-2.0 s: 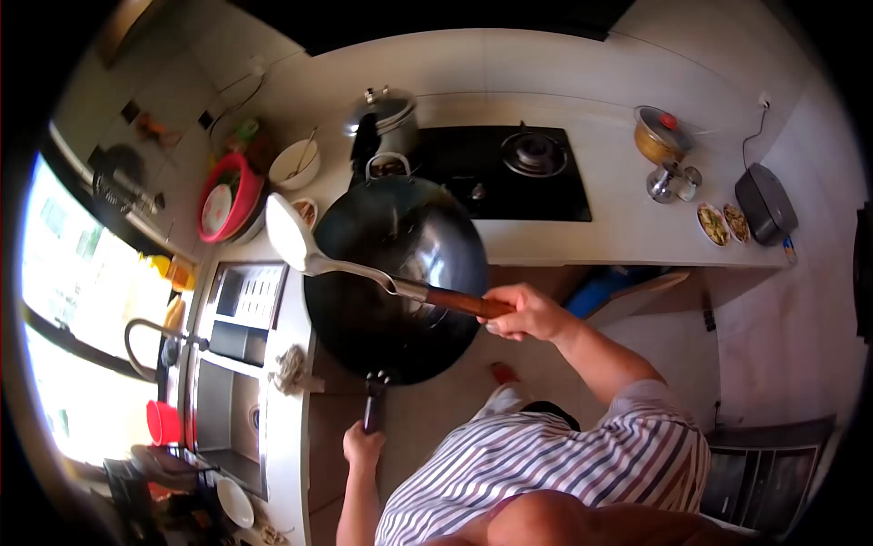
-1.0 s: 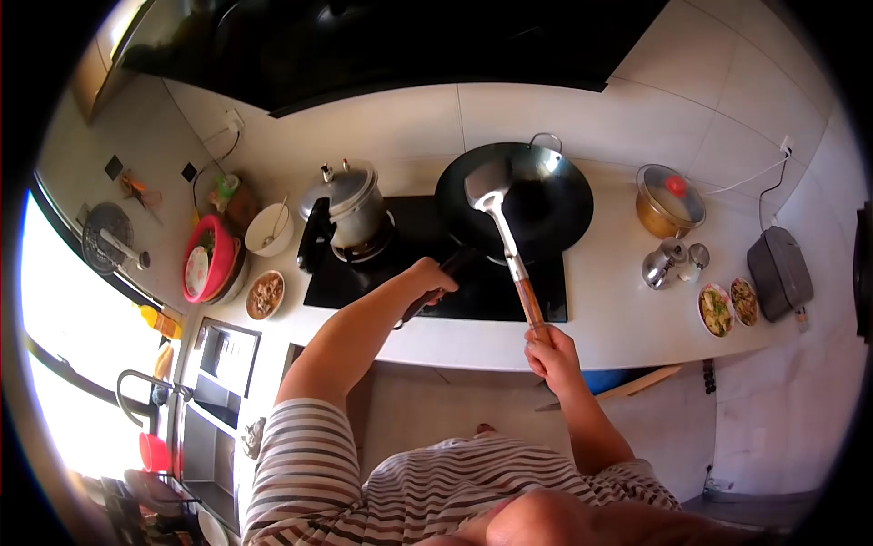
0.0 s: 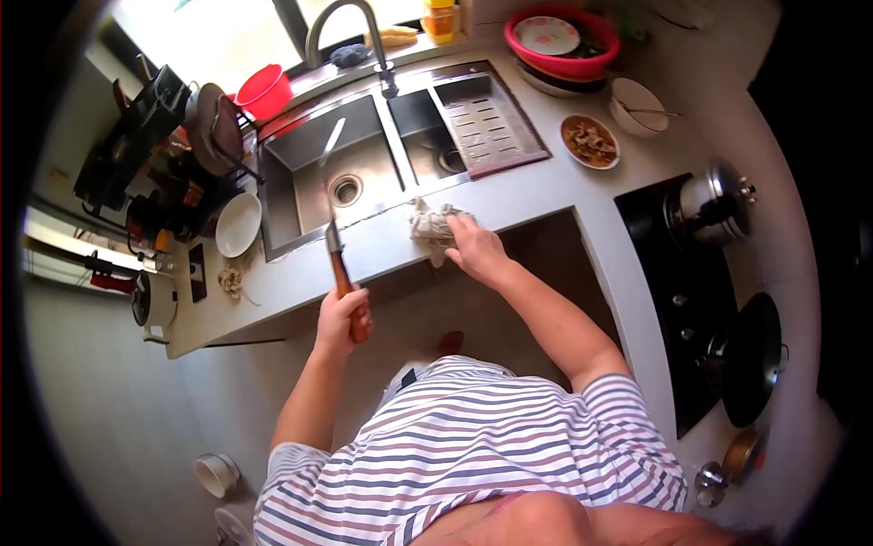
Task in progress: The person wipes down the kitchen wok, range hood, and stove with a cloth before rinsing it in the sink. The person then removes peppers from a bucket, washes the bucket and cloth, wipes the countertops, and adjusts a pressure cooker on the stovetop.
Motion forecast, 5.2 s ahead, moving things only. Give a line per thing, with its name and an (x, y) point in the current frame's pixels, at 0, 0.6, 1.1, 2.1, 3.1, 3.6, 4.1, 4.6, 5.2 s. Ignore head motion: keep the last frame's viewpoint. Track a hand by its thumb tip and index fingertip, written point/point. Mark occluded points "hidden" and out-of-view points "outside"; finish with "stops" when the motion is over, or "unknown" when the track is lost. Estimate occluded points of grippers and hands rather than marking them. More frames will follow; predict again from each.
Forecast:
metal spatula with wooden handle: (333, 232) (295, 211) (261, 251) (557, 231) (763, 422) (749, 435) (741, 412) (722, 296) (717, 290)
off-white cleaning cloth: (434, 228) (386, 209) (285, 256) (691, 193) (767, 442) (765, 451) (791, 415) (791, 393) (770, 238)
left hand: (364, 291)/(356, 294) (323, 268)/(322, 275) (297, 310)/(297, 317) (485, 312)/(477, 315) (724, 419)/(730, 409) (712, 432)/(718, 423) (711, 390)/(720, 379) (693, 360)/(693, 354) (702, 365)/(701, 359)
right hand: (452, 249)/(450, 225) (381, 205)/(381, 200) (285, 248)/(284, 245) (729, 185)/(734, 185) (761, 465)/(767, 470) (760, 471)/(764, 473) (790, 426)/(795, 425) (808, 395)/(809, 392) (771, 245)/(771, 233)

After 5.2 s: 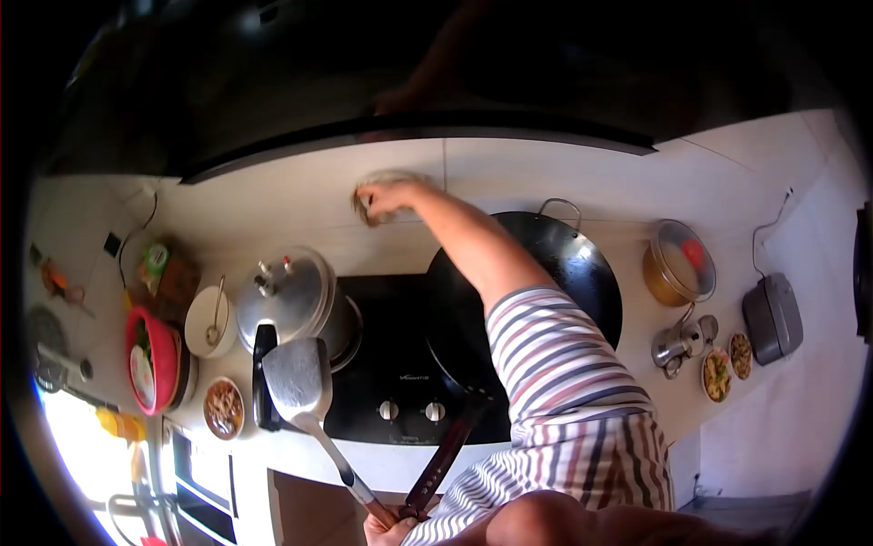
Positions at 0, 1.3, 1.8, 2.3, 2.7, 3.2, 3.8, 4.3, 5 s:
black wok with long handle: (532, 293) (532, 293) (532, 293) (532, 293) (521, 308) (521, 310) (524, 306) (519, 312) (518, 313)
metal spatula with wooden handle: (331, 450) (314, 468) (304, 495) (362, 462) (359, 460) (334, 451) stops
off-white cleaning cloth: (379, 194) (483, 133) (335, 152) (571, 358) (529, 286) (489, 244) (563, 385) (524, 215) (557, 245)
left hand: (411, 513)/(405, 506) (395, 531)/(391, 527) (391, 545)/(383, 541) (420, 531)/(414, 528) (421, 525)/(414, 519) (411, 514)/(405, 511) (409, 512)/(403, 511) (406, 510)/(397, 507) (405, 506)/(396, 504)
right hand: (372, 217)/(364, 201) (488, 133)/(477, 104) (356, 181)/(331, 139) (568, 267)/(547, 254) (529, 270)/(542, 246) (504, 238)/(507, 222) (555, 386)/(546, 382) (518, 231)/(512, 226) (558, 252)/(553, 248)

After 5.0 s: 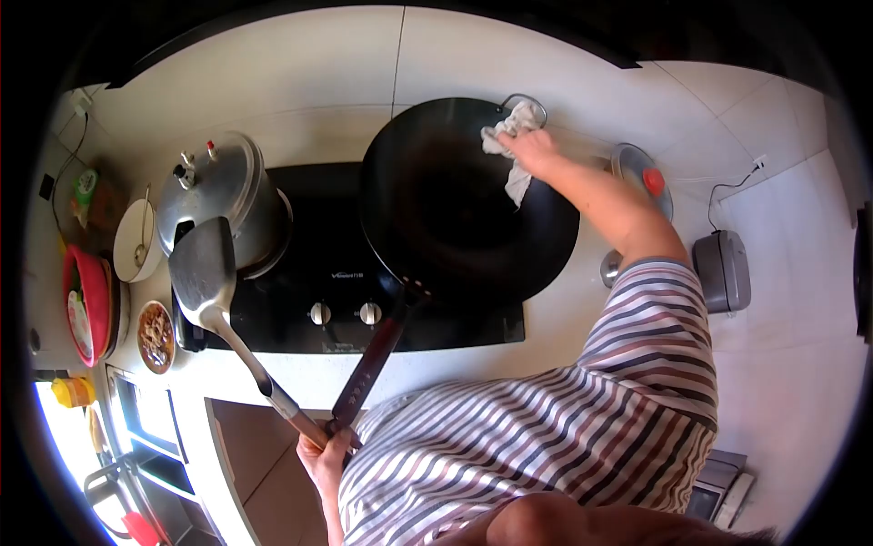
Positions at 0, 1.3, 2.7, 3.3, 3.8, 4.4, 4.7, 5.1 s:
black wok with long handle: (468, 202) (483, 192) (481, 212) stops
metal spatula with wooden handle: (254, 366) (251, 361) hidden (250, 371) (284, 346) (282, 417) (273, 436) (296, 418)
off-white cleaning cloth: (514, 141) (376, 227) (612, 15) outside hidden hidden hidden hidden
right hand: (514, 148)/(510, 143) (392, 238)/(374, 226) (635, 23)/(634, 1) outside unknown

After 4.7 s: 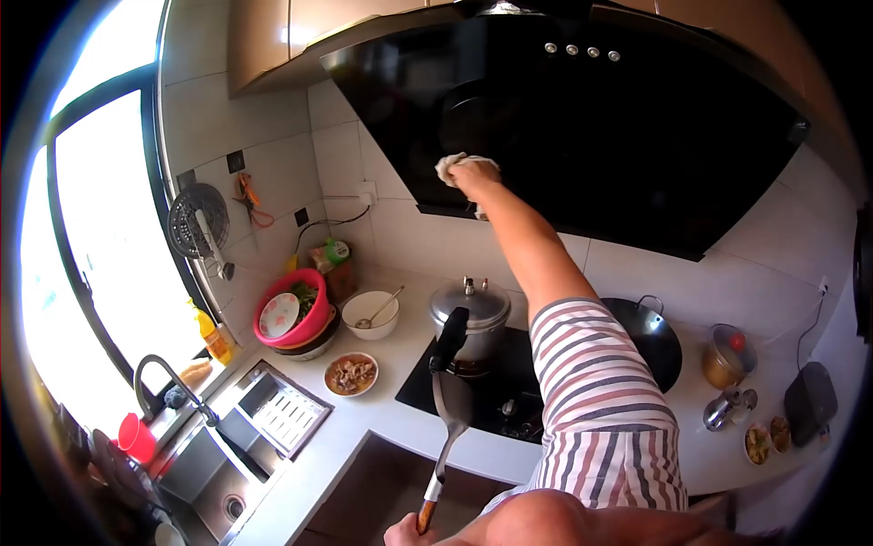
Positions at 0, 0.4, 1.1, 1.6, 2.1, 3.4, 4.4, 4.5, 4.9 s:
black wok with long handle: (641, 344) (641, 344) (641, 344) (634, 357) (616, 352) stops
metal spatula with wooden handle: (445, 453) (483, 438) (612, 393) (604, 385) stops
off-white cleaning cloth: (461, 175) (611, 184) (739, 448) (629, 508) (575, 498) (633, 458) (522, 371) (501, 373) (419, 397)
left hand: (434, 524)/(420, 526) (437, 508)/(426, 500) (622, 408)/(615, 421) (545, 426)/(537, 408) (538, 419)/(534, 406) (356, 530)/(355, 527) (373, 537)/(374, 539) (381, 535)/(376, 536) (373, 531)/(370, 532)
right hand: (454, 170)/(459, 174) (616, 164)/(619, 158) (774, 424)/(773, 410) (659, 494)/(646, 486) (592, 490)/(574, 486) (627, 469)/(631, 468) (516, 378)/(511, 373) (494, 383)/(490, 380) (407, 405)/(401, 402)

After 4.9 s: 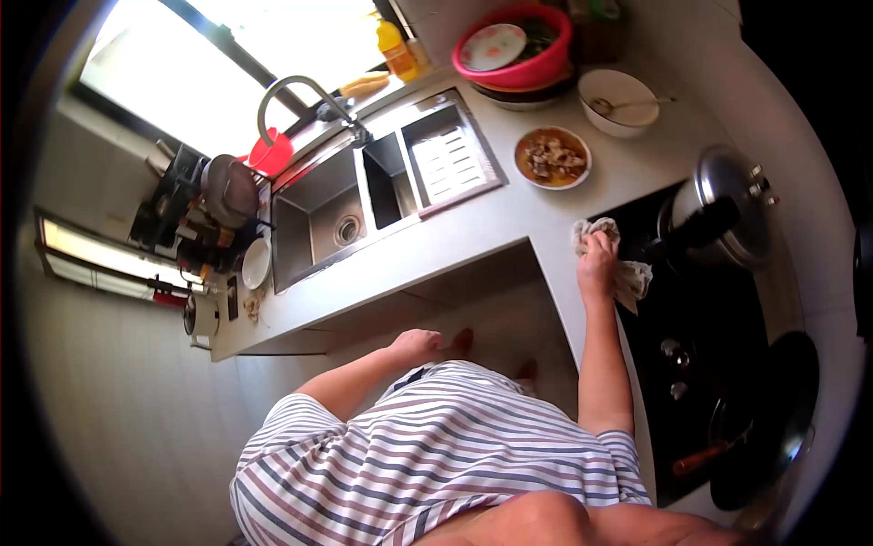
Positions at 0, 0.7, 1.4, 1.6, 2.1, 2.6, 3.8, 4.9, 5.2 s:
off-white cleaning cloth: (607, 253) (302, 258) (288, 229) (306, 210) (327, 188) (337, 189) (332, 194) (330, 187) (319, 185)
steel gooseneck faucet with lever: (322, 96) (322, 96) (320, 112) (340, 110) (320, 114) stops
left hand: (439, 353)/(437, 349) (301, 251)/(312, 244) (293, 215)/(298, 216) (305, 203)/(308, 201) (321, 179)/(323, 177) (335, 174)/(341, 172) (330, 175)/(332, 179) (332, 191)/(337, 186) (309, 183)/(315, 180)
right hand: (588, 249)/(585, 241) (308, 246)/(305, 239) (331, 141)/(332, 139) (355, 142)/(357, 140) (330, 178)/(332, 178) (327, 182)/(334, 182) (333, 168)/(337, 168) (328, 177)/(330, 175) (313, 195)/(320, 189)

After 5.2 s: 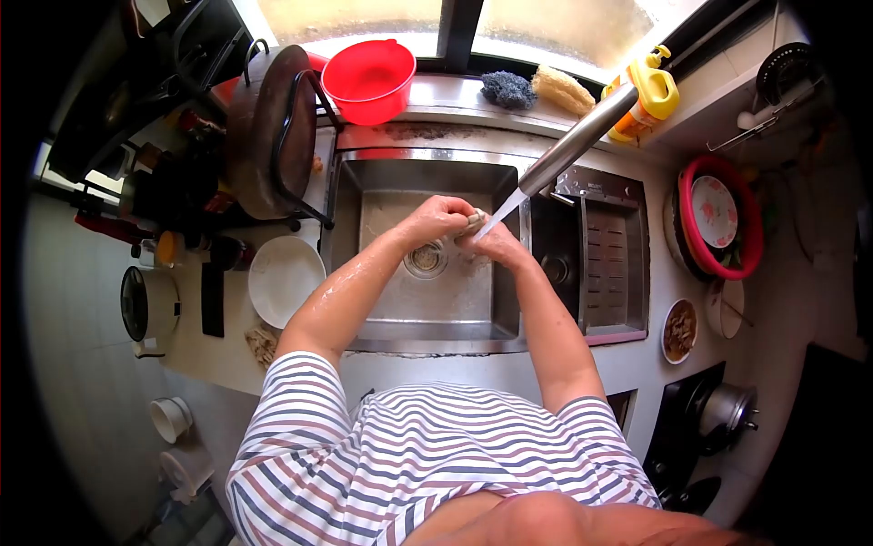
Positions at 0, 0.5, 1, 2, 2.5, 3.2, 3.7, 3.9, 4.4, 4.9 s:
off-white cleaning cloth: (473, 228) (480, 216) (476, 234) (473, 288) (454, 283) (433, 286) (430, 296) (428, 300) (249, 455) (196, 515)
left hand: (464, 219)/(471, 216) (464, 265)/(465, 246) (481, 213)/(480, 199) (454, 271)/(473, 259) (454, 285)/(450, 281) (430, 311)/(414, 293) (426, 295)/(425, 285) (424, 308)/(412, 296) (240, 460)/(232, 441) (195, 463)/(195, 455)
right hand: (458, 239)/(459, 223) (487, 202)/(487, 195) (490, 216)/(470, 219) (445, 289)/(450, 288) (450, 283)/(455, 282) (567, 188)/(568, 193) (464, 261)/(463, 241) (437, 311)/(425, 288) (254, 455)/(254, 452) (190, 508)/(189, 509)

